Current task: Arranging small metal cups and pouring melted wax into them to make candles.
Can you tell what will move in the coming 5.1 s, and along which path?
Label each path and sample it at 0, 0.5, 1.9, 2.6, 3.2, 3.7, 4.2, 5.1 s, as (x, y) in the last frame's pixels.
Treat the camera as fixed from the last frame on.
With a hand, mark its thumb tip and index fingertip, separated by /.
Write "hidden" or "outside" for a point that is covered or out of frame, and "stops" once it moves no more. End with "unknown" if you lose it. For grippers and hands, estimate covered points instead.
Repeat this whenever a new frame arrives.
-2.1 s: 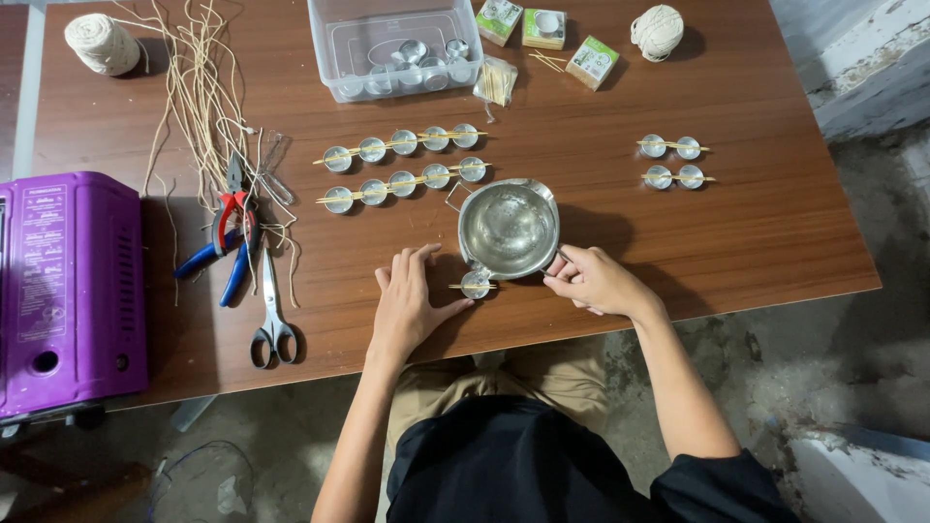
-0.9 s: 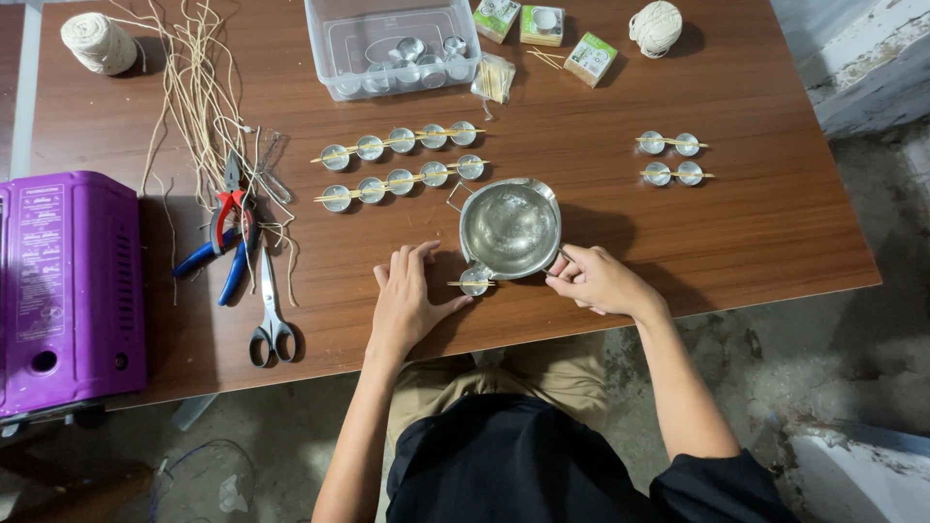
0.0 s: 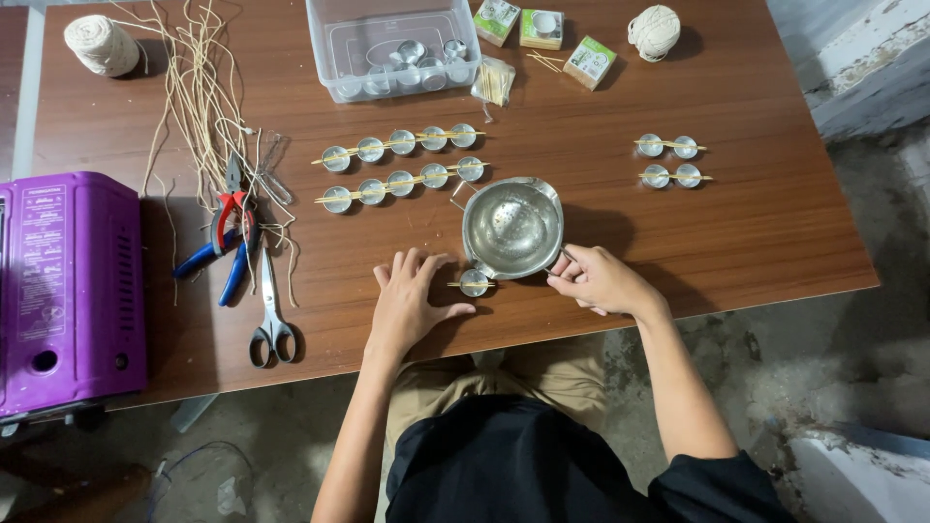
steel wax melting pot: (513, 228) (535, 228) (587, 226) stops
small metal cup with wick sticks: (474, 283) (474, 282) (478, 203) stops
small metal cup with wick sticks: (650, 145) (650, 145) (650, 145) (650, 145) (650, 145) (650, 145) (651, 143) (471, 264)
left hand: (471, 314)/(451, 260) (473, 303)/(464, 270) (478, 224)/(464, 194) (477, 225)/(464, 189) (442, 278)/(417, 275) (431, 275)/(422, 270) (425, 274)/(419, 268) (432, 297)/(420, 255)
right hand: (554, 285)/(556, 279) (569, 286)/(572, 280) (609, 286)/(613, 290) (603, 286)/(608, 288) (603, 276)/(607, 284) (675, 186)/(690, 173) (645, 158)/(654, 135) (469, 279)/(482, 251)

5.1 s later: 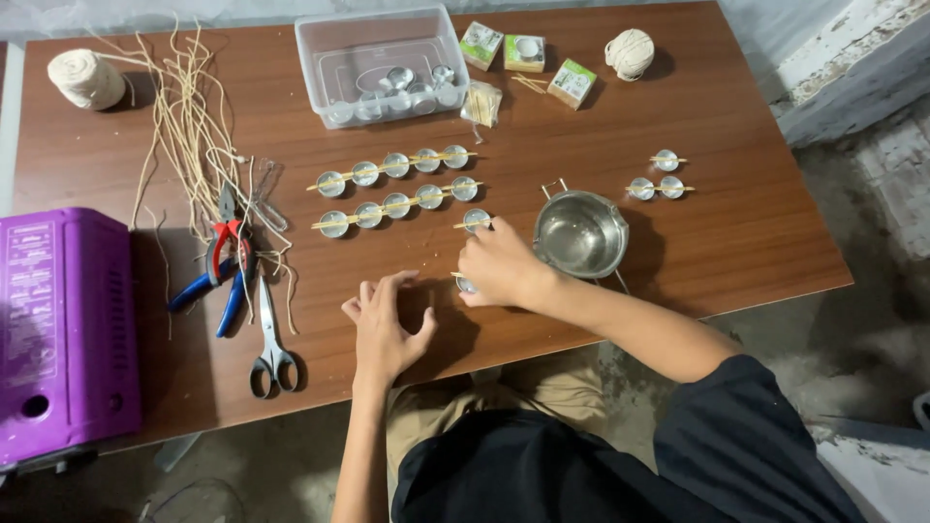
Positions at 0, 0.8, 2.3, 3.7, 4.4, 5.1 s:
steel wax melting pot: (581, 234) (581, 234) (554, 255) (525, 262) stops
left hand: (431, 318)/(417, 276) (467, 331)/(434, 267) (483, 338)/(455, 260) (481, 329)/(457, 274) stops
right hand: (466, 297)/(477, 268) (620, 259)/(619, 272) (551, 313)/(552, 316) (530, 325)/(538, 329) stops

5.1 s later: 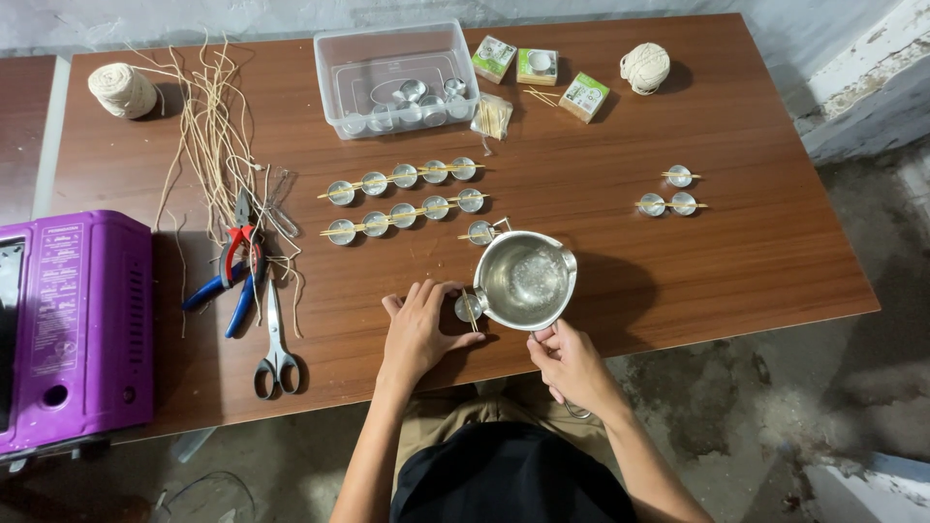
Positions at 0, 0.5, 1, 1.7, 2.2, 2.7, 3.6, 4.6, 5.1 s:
steel wax melting pot: (525, 280) (525, 280) (524, 281) (524, 282) (525, 281) (526, 280) (561, 277) stops
small metal cup with wick sticks: (468, 307) (468, 307) (468, 307) (468, 307) (468, 307) (468, 307) (468, 307) (441, 269) (438, 248)
left hand: (482, 342)/(459, 286) (482, 342)/(460, 286) (482, 341)/(459, 286) (482, 341)/(459, 286) (481, 343)/(458, 286) (483, 342)/(459, 284) (449, 330)/(468, 284) (442, 295)/(435, 259) (442, 267)/(427, 240)
right hand: (529, 344)/(538, 351) (528, 344)/(536, 349) (528, 344)/(538, 351) (529, 347)/(537, 352) (530, 347)/(538, 352) (532, 346)/(539, 350) (564, 339)/(569, 338) stops

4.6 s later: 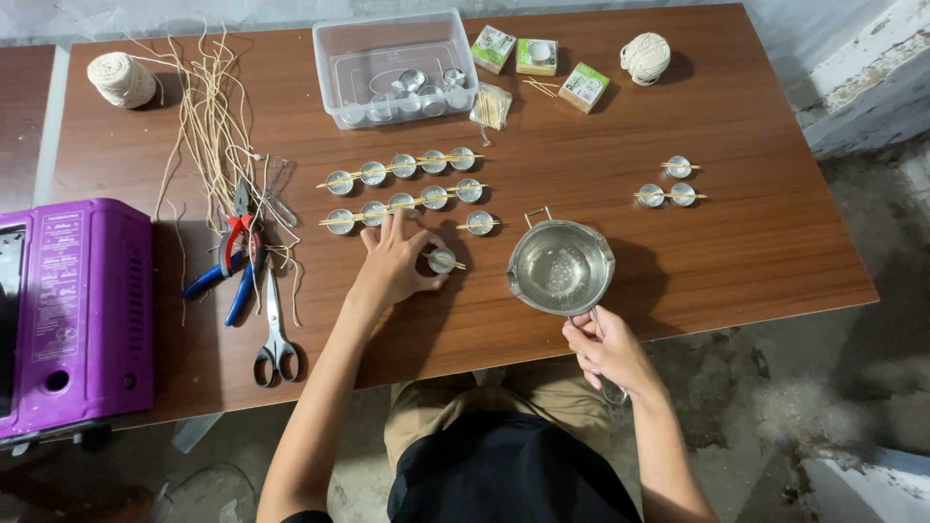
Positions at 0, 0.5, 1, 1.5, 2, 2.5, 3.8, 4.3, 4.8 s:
small metal cup with wick sticks: (442, 260) (438, 239) (439, 234) stops
left hand: (443, 286)/(436, 250) (443, 258)/(428, 231) (448, 253)/(429, 226) (449, 252)/(430, 227) (452, 255)/(431, 223) (427, 287)/(401, 291) (421, 282)/(403, 283) stops
right hand: (562, 331)/(568, 329) (564, 332)/(568, 331) (565, 333)/(570, 330) (564, 332)/(568, 330) (563, 326)/(569, 325) (573, 304)/(565, 321) (668, 234)/(668, 247) (669, 231)/(676, 238) (653, 217)/(664, 179)

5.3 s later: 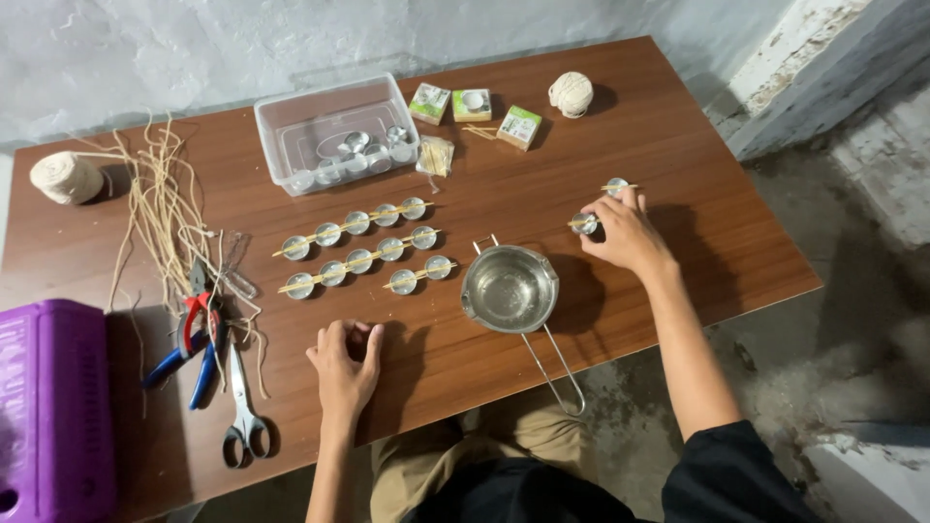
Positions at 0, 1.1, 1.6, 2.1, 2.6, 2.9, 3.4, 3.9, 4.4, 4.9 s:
steel wax melting pot: (510, 289) (510, 289) (510, 289) (508, 292) (507, 294) (499, 297) (481, 305) (475, 311) (474, 308) (470, 304)
small metal cup with wick sticks: (584, 222) (420, 354) (413, 357) (414, 355) (416, 353) stops
left hand: (383, 330)/(366, 332) (354, 333)/(344, 336) (425, 382)/(376, 344) (422, 379)/(394, 319) (441, 389)/(387, 314) (437, 384)/(387, 311) (431, 388)/(384, 310) (421, 373)/(375, 312) stops
right hand: (583, 240)/(586, 214) (430, 373)/(430, 338) (473, 326)/(475, 311) (523, 336)/(533, 352) (500, 363)/(510, 371) (497, 366)/(507, 371) (486, 377)/(496, 375) (489, 383)/(498, 381) (490, 383)/(502, 381) (486, 381)/(495, 375)

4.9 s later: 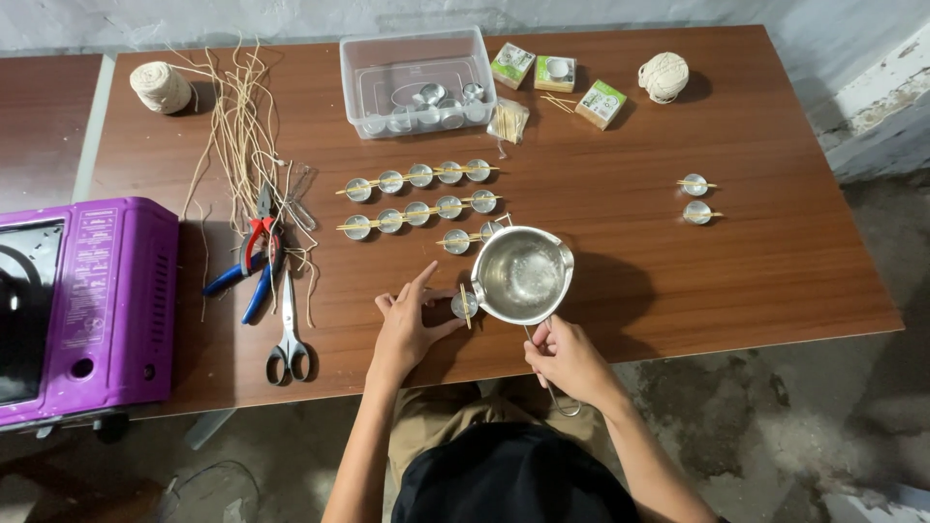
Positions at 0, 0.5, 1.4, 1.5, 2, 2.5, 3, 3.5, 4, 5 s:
steel wax melting pot: (522, 275) (521, 273) (519, 273) (518, 273) (518, 273) (517, 273) (517, 273) (523, 271) (534, 274) (544, 273)
small metal cup with wick sticks: (464, 305) (463, 301) (464, 300) (464, 300) (464, 300) (464, 300) (464, 300) (462, 298) (446, 286) (419, 253)
left hand: (463, 326)/(433, 261) (464, 322)/(432, 260) (466, 322)/(433, 260) (465, 322)/(432, 260) (464, 320)/(432, 260) (464, 321)/(432, 260) (464, 322)/(432, 262) (462, 319)/(430, 264) (452, 306)/(410, 259) (439, 265)/(376, 234)
right hand: (526, 353)/(535, 349) (526, 353)/(534, 350) (526, 353)/(534, 351) (526, 351)/(534, 351) (527, 353)/(534, 350) (527, 352)/(533, 350) (527, 352)/(535, 349) (525, 349)/(534, 346) (538, 351)/(547, 347) (550, 344)/(559, 344)

